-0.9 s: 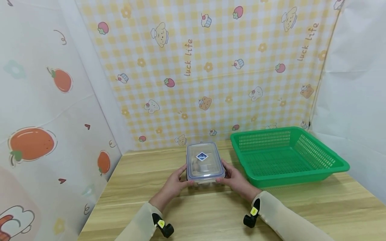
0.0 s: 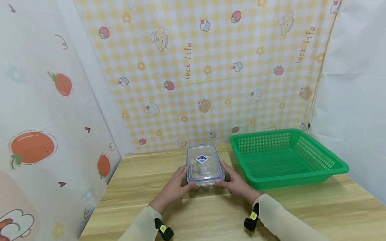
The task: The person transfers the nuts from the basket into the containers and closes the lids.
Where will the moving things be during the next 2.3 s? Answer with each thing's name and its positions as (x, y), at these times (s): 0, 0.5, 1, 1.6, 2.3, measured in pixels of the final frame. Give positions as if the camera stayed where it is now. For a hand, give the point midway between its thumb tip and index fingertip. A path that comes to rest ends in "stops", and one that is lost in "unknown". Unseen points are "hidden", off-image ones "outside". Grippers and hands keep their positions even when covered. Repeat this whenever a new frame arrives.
left hand: (190, 175) (185, 168) stops

